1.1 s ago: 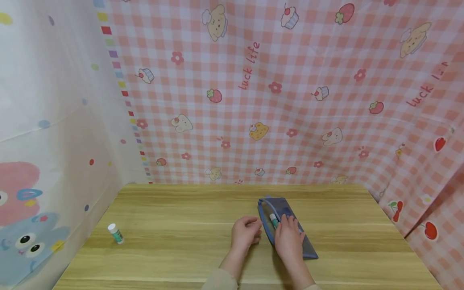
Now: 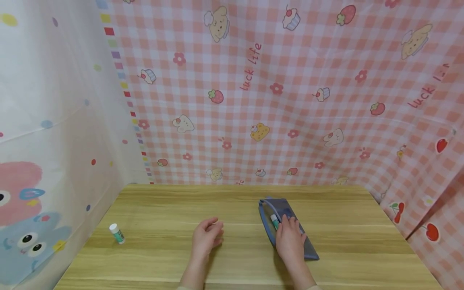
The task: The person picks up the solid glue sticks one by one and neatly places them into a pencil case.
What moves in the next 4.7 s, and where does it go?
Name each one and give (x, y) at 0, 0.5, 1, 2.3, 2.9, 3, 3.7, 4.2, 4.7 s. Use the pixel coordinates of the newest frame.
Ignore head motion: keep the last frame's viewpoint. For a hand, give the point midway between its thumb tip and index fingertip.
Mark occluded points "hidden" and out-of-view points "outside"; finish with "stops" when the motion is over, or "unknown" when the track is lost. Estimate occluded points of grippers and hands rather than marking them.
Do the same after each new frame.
left hand: (220, 217) (201, 216) (178, 216) (127, 224) (116, 227) (116, 227) (119, 225) stops

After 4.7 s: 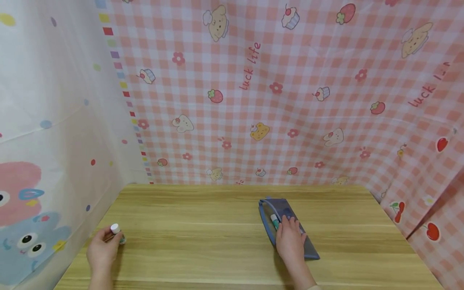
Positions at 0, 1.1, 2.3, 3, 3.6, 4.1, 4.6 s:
green and white glue stick: (118, 234) (147, 227) (199, 219) (229, 219) (250, 223) (262, 224) (272, 226)
left hand: (122, 227) (151, 219) (200, 211) (228, 210) (248, 214) (260, 215) (265, 217)

